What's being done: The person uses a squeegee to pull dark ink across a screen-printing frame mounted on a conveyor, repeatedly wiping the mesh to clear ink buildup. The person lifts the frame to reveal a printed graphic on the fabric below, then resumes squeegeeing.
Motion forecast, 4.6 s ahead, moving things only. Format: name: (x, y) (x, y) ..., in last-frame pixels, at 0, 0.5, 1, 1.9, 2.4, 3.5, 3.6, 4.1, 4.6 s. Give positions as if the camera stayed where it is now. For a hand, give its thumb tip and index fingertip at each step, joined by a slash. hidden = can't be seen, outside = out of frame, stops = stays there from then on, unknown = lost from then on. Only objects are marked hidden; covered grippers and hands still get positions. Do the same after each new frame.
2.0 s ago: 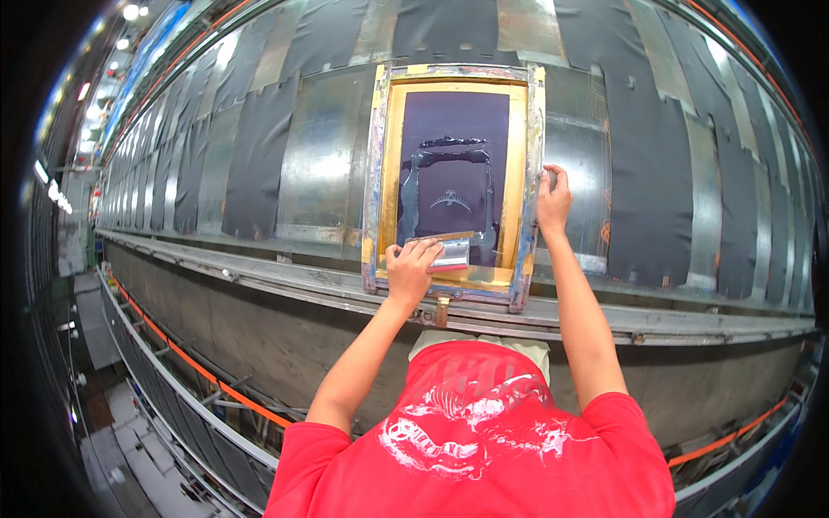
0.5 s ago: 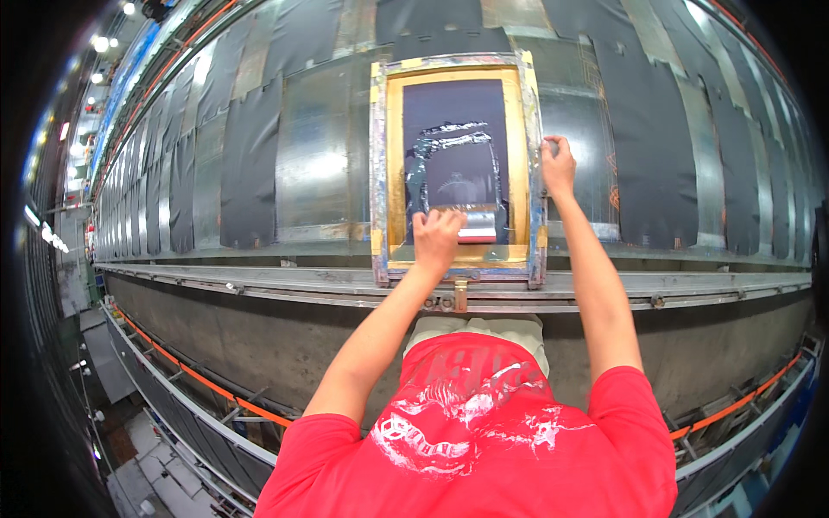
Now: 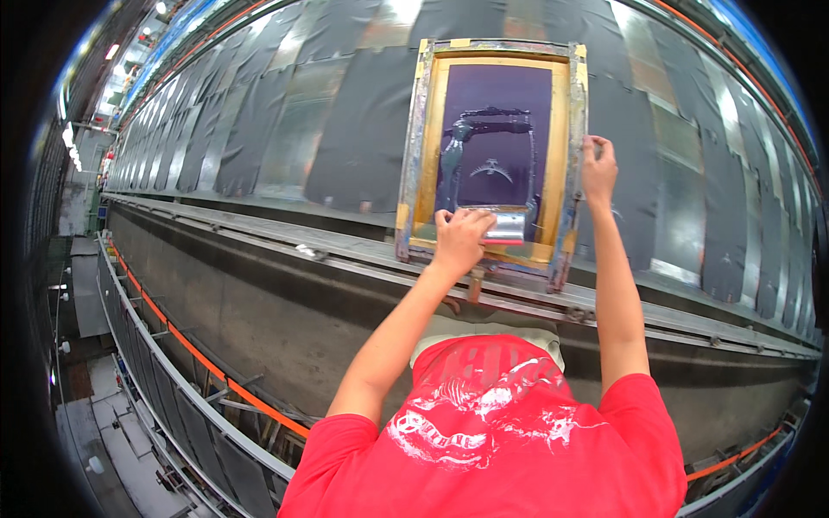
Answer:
screen-printing frame with purple mesh: (492, 158) (363, 143) (370, 148) (364, 150) (371, 151) (259, 152) (259, 152) (262, 152) (270, 154)
metal squeegee with red edge: (492, 225) (353, 206) (350, 207) (364, 137) (353, 207) (243, 207) (246, 189) (251, 183) (257, 170)
left hand: (476, 238)/(492, 219) (335, 220)/(346, 201) (331, 218)/(348, 204) (351, 140)/(366, 135) (341, 213)/(354, 200) (239, 213)/(245, 202) (242, 193)/(248, 185) (246, 184)/(253, 176) (251, 172)/(257, 168)
right hand: (585, 138)/(590, 141) (428, 133)/(437, 129) (435, 143)/(444, 136) (440, 141)/(449, 137) (442, 119)/(455, 121) (295, 139)/(305, 136) (295, 137)/(305, 135) (295, 136)/(305, 136) (302, 134)/(312, 135)

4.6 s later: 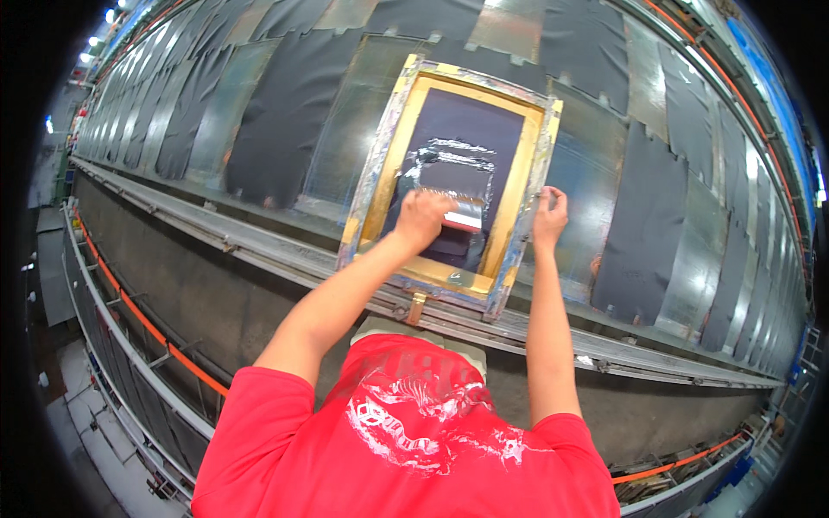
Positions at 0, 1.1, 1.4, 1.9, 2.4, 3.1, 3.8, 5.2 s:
screen-printing frame with purple mesh: (456, 181) (288, 138) (294, 137) (316, 126) (347, 111) (352, 107) (351, 105) (303, 138)
metal squeegee with red edge: (453, 210) (265, 209) (269, 205) (257, 202) (243, 205) (234, 204) (237, 203) (289, 201)
left hand: (438, 210)/(453, 206) (250, 221)/(264, 204) (248, 214)/(262, 199) (240, 208)/(251, 194) (235, 211)/(244, 196) (230, 209)/(241, 194) (234, 206)/(243, 194) (273, 205)/(291, 197)
right hand: (546, 189)/(549, 189) (353, 128)/(367, 130) (353, 134)/(366, 129) (344, 133)/(361, 127) (338, 133)/(364, 124) (333, 133)/(354, 125) (336, 132)/(354, 124) (377, 134)/(379, 128)

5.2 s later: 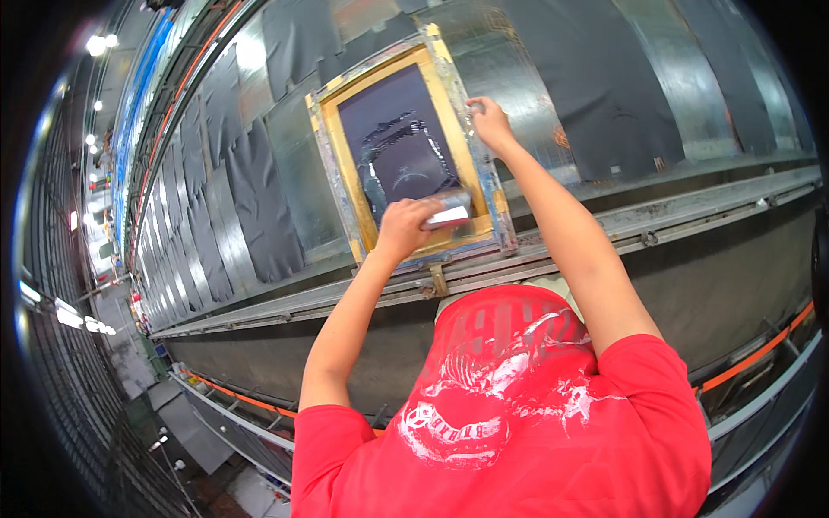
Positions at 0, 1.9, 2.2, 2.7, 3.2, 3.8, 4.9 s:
screen-printing frame with purple mesh: (405, 153) (413, 151) (405, 154) (412, 157) (304, 202) (282, 220) (283, 222)
metal squeegee with red edge: (439, 211) (422, 191) (393, 148) (430, 216) (324, 253) (294, 285) (269, 212)
left hand: (425, 224)/(439, 206) (408, 196)/(416, 187) (388, 155)/(395, 145) (419, 230)/(427, 212) (325, 270)/(322, 251) (295, 294)/(290, 281) (264, 219)/(269, 211)
right hand: (473, 109)/(469, 104) (492, 106)/(490, 101) (483, 106)/(482, 102) (488, 100)/(484, 96) (346, 143)/(348, 140) (314, 180)/(317, 177) (315, 181)/(319, 179)

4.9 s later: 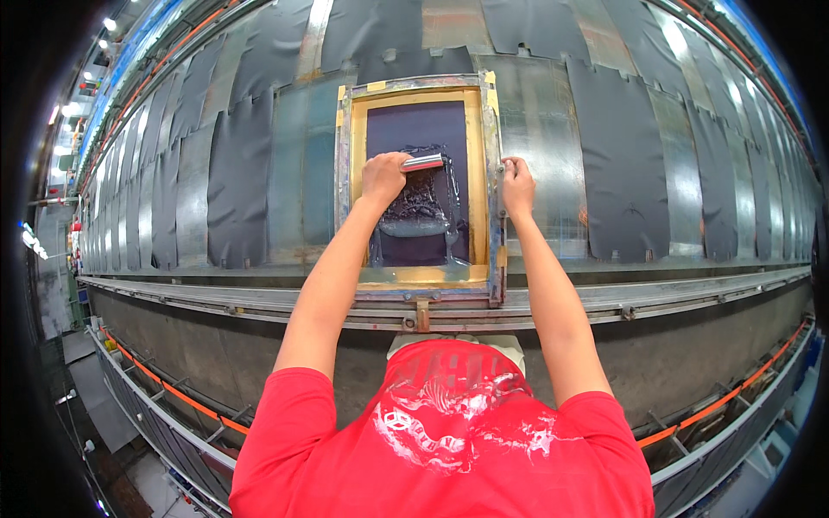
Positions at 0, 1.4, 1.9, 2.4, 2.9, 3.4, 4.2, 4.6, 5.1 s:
screen-printing frame with purple mesh: (418, 188) (251, 202) (258, 203) (261, 201) (270, 199) (224, 198) (188, 218) stops
metal squeegee with red edge: (414, 164) (248, 263) (245, 193) (250, 229) (259, 238) (216, 251) (183, 273) (178, 212) (177, 214)
left hand: (401, 169)/(412, 163) (244, 275)/(246, 261) (237, 198)/(245, 191) (241, 228)/(248, 221) (250, 243)/(258, 234) (214, 263)/(213, 249) (181, 279)/(182, 269) (173, 216)/(178, 209) (173, 220)/(176, 214)
right hand: (511, 163)/(507, 162) (302, 171)/(304, 169) (309, 178)/(312, 171) (311, 177)/(315, 172) (320, 170)/(324, 167) (253, 170)/(256, 167) (208, 199)/(211, 196) stops

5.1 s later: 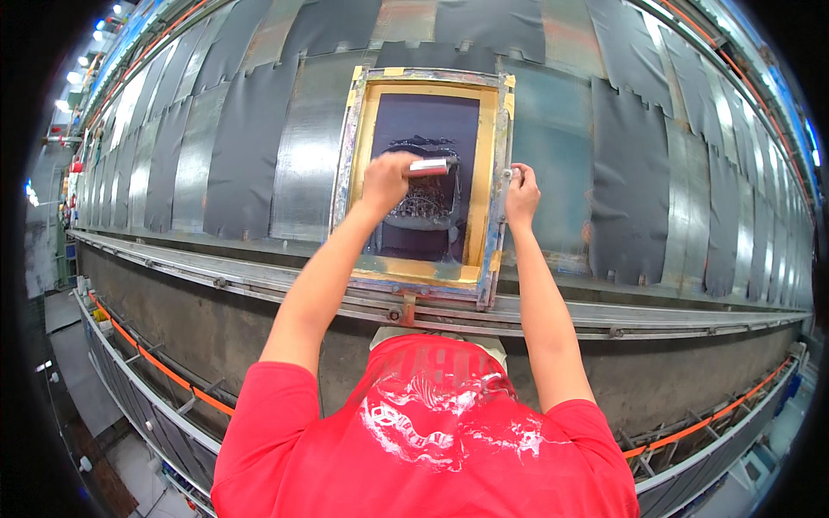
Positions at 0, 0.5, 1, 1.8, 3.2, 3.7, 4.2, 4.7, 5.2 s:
screen-printing frame with purple mesh: (422, 181) (426, 180) (291, 167) (263, 174) (247, 168) (180, 181) stops
metal squeegee with red edge: (421, 168) (425, 247) (283, 234) (251, 180) (231, 228) (173, 228) (173, 240) (179, 187) (179, 173)
left hand: (401, 175)/(418, 168) (408, 252)/(423, 240) (275, 247)/(282, 228) (239, 188)/(248, 177) (225, 237)/(228, 224) (171, 238)/(172, 225) (170, 245)/(173, 234) (174, 191)/(178, 183) (173, 180)/(178, 172)
right hand: (517, 172)/(514, 168) (524, 161)/(523, 158) (365, 142)/(366, 140) (320, 155)/(324, 153) (290, 137)/(294, 134) (207, 163)/(209, 160) stops

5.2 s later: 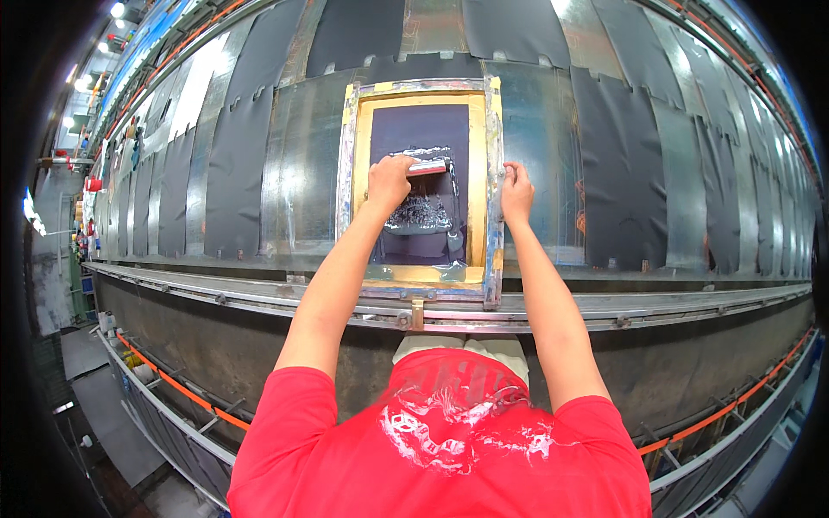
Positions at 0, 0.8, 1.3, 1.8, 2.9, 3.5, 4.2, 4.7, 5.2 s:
screen-printing frame with purple mesh: (420, 188) (336, 172) (245, 194) (252, 196) (265, 193) (209, 194) (196, 206) stops
metal squeegee with red edge: (420, 168) (339, 243) (246, 242) (246, 246) (255, 220) (201, 244) (185, 255) (187, 222) (187, 196)
left hand: (402, 177)/(416, 165) (327, 254)/(335, 235) (240, 255)/(242, 238) (238, 254)/(244, 243) (246, 224)/(252, 215) (199, 255)/(200, 241) (181, 261)/(184, 251) (182, 225)/(186, 218) (182, 202)/(186, 196)
right hand: (510, 168)/(506, 165) (417, 134)/(417, 130) (295, 164)/(297, 161) (303, 174)/(305, 170) (314, 169)/(317, 166) (236, 170)/(240, 168) (217, 187)/(221, 185) stops

